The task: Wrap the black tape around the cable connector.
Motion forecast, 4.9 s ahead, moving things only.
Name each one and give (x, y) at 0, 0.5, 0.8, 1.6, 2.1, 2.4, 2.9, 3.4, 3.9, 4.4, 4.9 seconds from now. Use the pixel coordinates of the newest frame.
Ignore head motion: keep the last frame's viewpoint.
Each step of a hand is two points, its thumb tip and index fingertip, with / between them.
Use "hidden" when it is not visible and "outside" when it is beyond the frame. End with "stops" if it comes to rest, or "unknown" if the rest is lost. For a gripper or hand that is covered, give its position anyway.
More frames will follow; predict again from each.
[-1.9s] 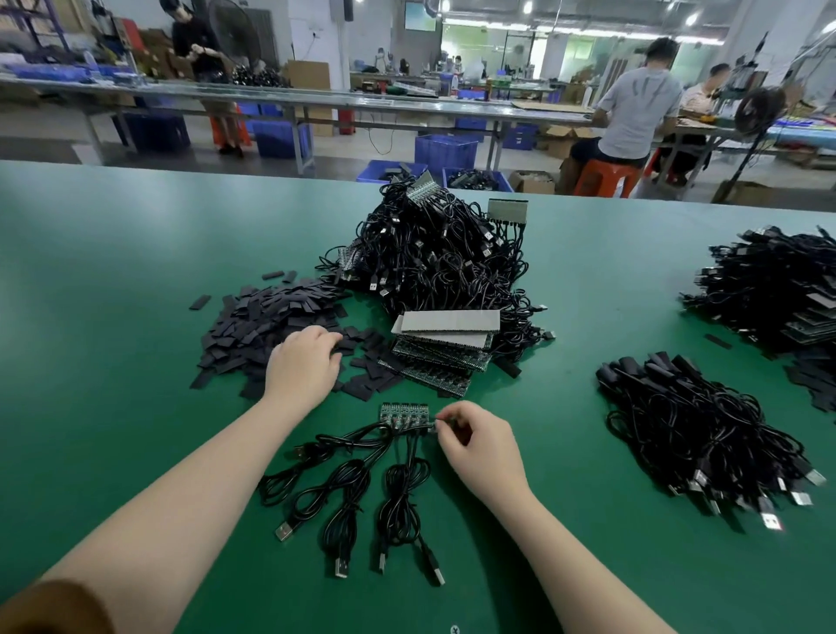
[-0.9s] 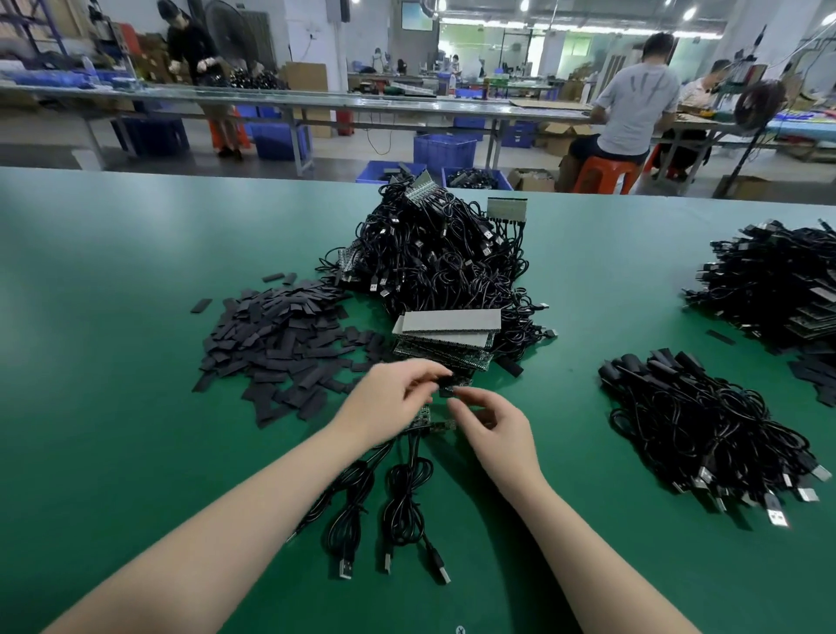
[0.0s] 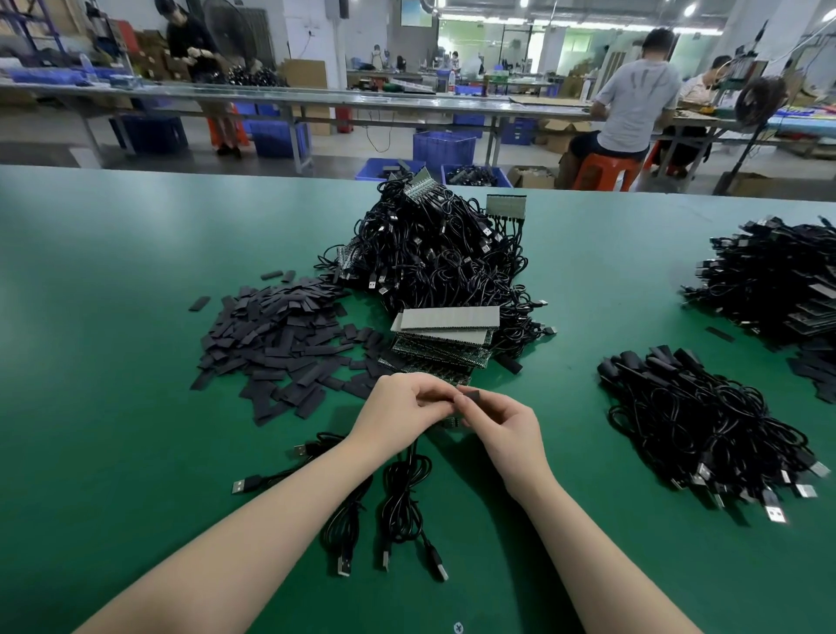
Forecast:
coiled black USB cable: (325, 443) (329, 445) (333, 442) (333, 440) (334, 440) (334, 441) (334, 441) (336, 437) (345, 425) stops
flat black tape sleeve: (470, 395) (488, 392) (484, 394) (483, 398) (483, 398) (480, 399) (469, 406) (470, 391) (471, 387) stops
left hand: (454, 407)/(465, 395) (449, 409)/(445, 397) (450, 406)/(454, 390) (448, 411)/(451, 395) (447, 411)/(450, 397) (447, 412)/(451, 397) (441, 411)/(450, 397) (439, 399)/(441, 381) (440, 399)/(435, 412) stops
right hand: (456, 399)/(453, 392) (474, 393)/(471, 395) (474, 394)/(470, 396) (471, 395)/(468, 405) (473, 396)/(468, 407) (468, 396)/(464, 408) (454, 408)/(453, 405) (459, 391)/(456, 393) (459, 385)/(454, 396) (452, 388)/(452, 411) (449, 389)/(454, 413)

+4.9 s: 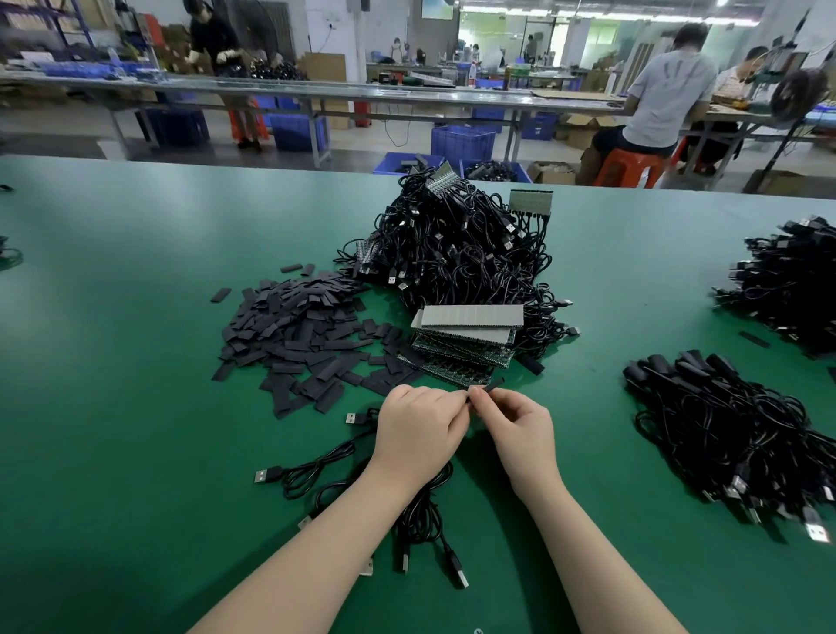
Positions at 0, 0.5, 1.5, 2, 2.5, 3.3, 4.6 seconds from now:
coiled black USB cable: (368, 418) (369, 418) (369, 417) (369, 417) (370, 417) (477, 392) hidden
flat black tape sleeve: (494, 384) (491, 387) (482, 391) (478, 391) (484, 385) (517, 378) hidden
left hand: (461, 400)/(456, 416) (461, 397)/(457, 416) (461, 408)/(461, 390) (461, 415)/(462, 391) (458, 404)/(466, 384) (467, 401)/(465, 399) (465, 391)/(462, 366)
right hand: (471, 389)/(475, 413) (469, 393)/(476, 421) (482, 391)/(494, 362) (483, 393)/(484, 368) (470, 393)/(464, 402) (477, 397)/(473, 395) (620, 356)/(620, 349)

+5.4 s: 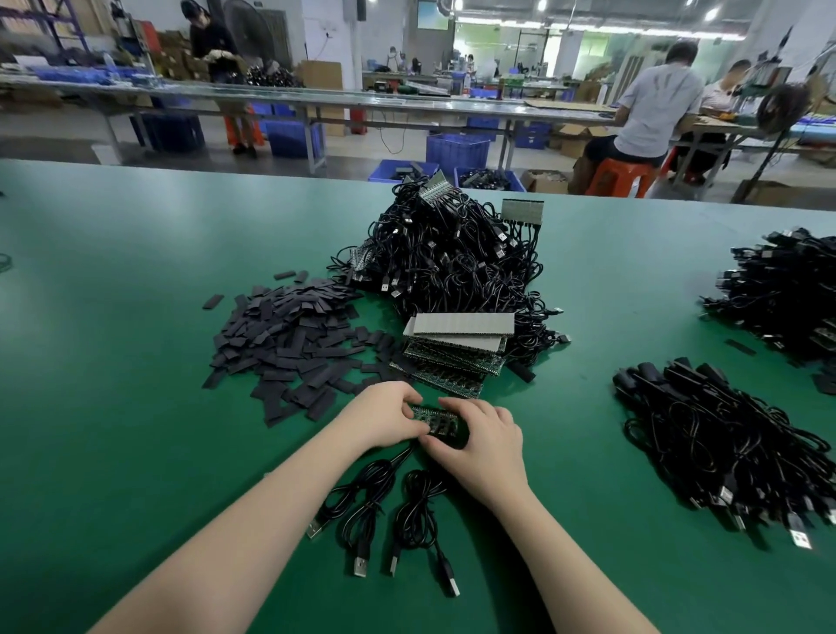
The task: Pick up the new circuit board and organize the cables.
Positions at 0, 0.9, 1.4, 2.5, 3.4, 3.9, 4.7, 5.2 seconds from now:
circuit board strip with attached USB cables: (392, 464) (407, 471) (407, 472) (399, 482) stops
coiled black USB cable: (414, 512) (428, 514) (428, 516) (456, 411) (374, 402) (378, 401) stops
left hand: (429, 423)/(422, 394) (457, 412)/(446, 377) (456, 415)/(442, 379) (443, 421)/(445, 401) (344, 357)/(347, 344) (301, 352)/(322, 340) (338, 346)/(356, 334) (350, 339)/(351, 337)
right hand: (422, 432)/(439, 396) (462, 408)/(465, 402) (461, 407)/(467, 409) (485, 321)/(492, 329) (453, 422)/(453, 423) (459, 416)/(458, 415) stops

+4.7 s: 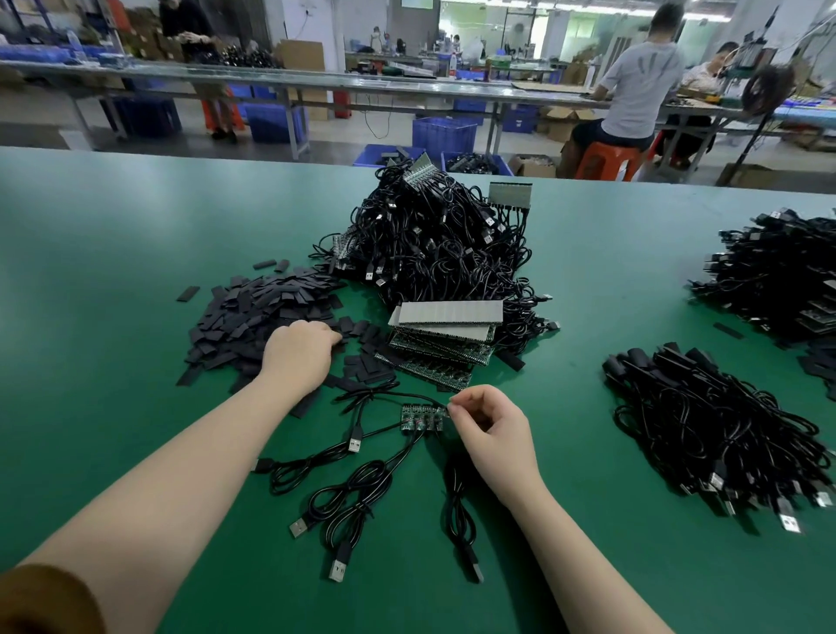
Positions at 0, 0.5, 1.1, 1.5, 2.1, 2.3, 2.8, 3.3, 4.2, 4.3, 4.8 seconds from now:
coiled black USB cable: (364, 395) (364, 394) (430, 396) (363, 403) (360, 402) (361, 401) (362, 401) (364, 400) (359, 399) stops
flat black tape sleeve: hidden (336, 337) (425, 369) (449, 391) (452, 402) (461, 397) (472, 397) stops
left hand: (321, 338)/(340, 325) (333, 330)/(335, 328) (419, 372)/(432, 354) (436, 408)/(459, 383) (453, 416)/(461, 394) (449, 409)/(460, 384) (446, 411)/(461, 384) (428, 423)/(452, 427) (449, 405)/(457, 386) stops
right hand: (452, 407)/(451, 406) (452, 407)/(451, 407) (455, 399)/(456, 391) (449, 400)/(450, 399) (462, 397)/(463, 392) (456, 402)/(460, 381) (461, 399)/(462, 390) (469, 394)/(471, 389) (470, 396)/(468, 395) stops

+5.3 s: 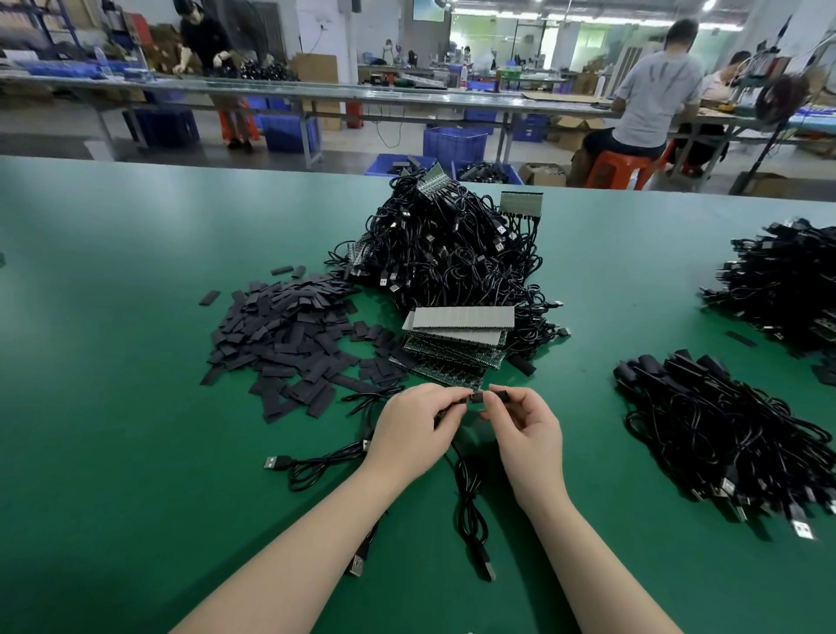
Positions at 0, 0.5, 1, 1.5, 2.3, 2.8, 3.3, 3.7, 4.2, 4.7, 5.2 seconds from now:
right hand: (487, 397)/(489, 393) (485, 397)/(486, 397) (483, 397)/(485, 398) (482, 397)/(482, 400) (477, 399)/(476, 406) (482, 397)/(486, 387) (489, 396)/(500, 373) (488, 397)/(491, 390) (469, 405)/(473, 402) (465, 406)/(470, 399) (476, 402)/(486, 366)

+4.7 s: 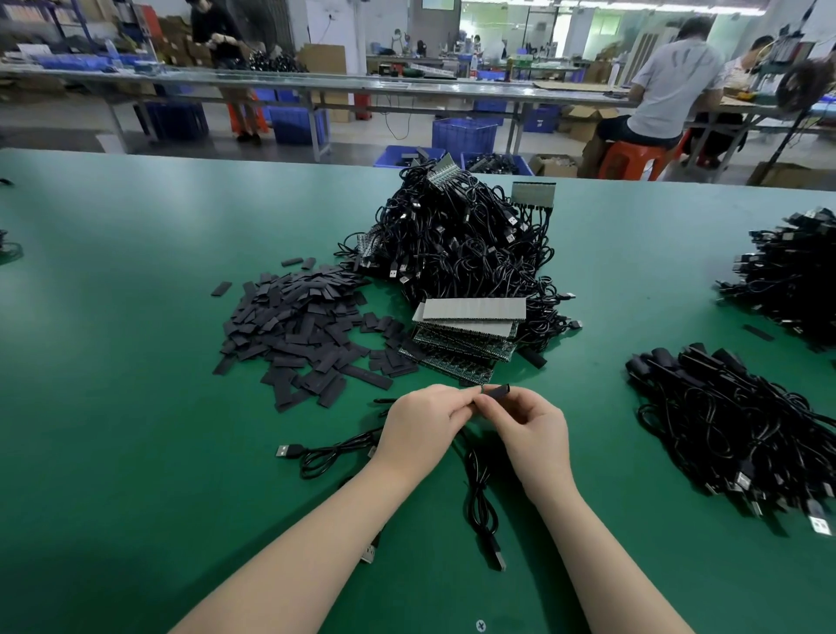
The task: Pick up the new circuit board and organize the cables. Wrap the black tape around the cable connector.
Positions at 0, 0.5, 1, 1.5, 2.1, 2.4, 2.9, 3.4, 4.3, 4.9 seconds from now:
circuit board strip with attached USB cables: (479, 486) (479, 486) (479, 486) (479, 486) (479, 486) (479, 486) (479, 486) (402, 464) (418, 468) (417, 473)
coiled black USB cable: (385, 401) (384, 403) (462, 403) (469, 397) (661, 388) (741, 414) hidden hidden hidden hidden
flat black tape sleeve: (496, 392) (491, 389) (506, 381) (544, 365) (687, 276) (728, 364) hidden hidden hidden hidden
left hand: (468, 403)/(479, 383) (471, 399)/(475, 377) (474, 406)/(477, 356) (473, 396)/(475, 387) (464, 383)/(473, 375) (464, 384)/(476, 379) (454, 376)/(469, 371) (389, 340)/(399, 337) (465, 410)/(460, 394) (465, 405)/(453, 383)
right hand: (476, 397)/(481, 391) (486, 393)/(496, 357) (490, 395)/(487, 403) (510, 385)/(505, 388) (677, 328)/(665, 341) (724, 370)/(755, 379) (659, 333)/(682, 327) (440, 411)/(458, 395) (465, 400)/(472, 406) (467, 397)/(475, 409)

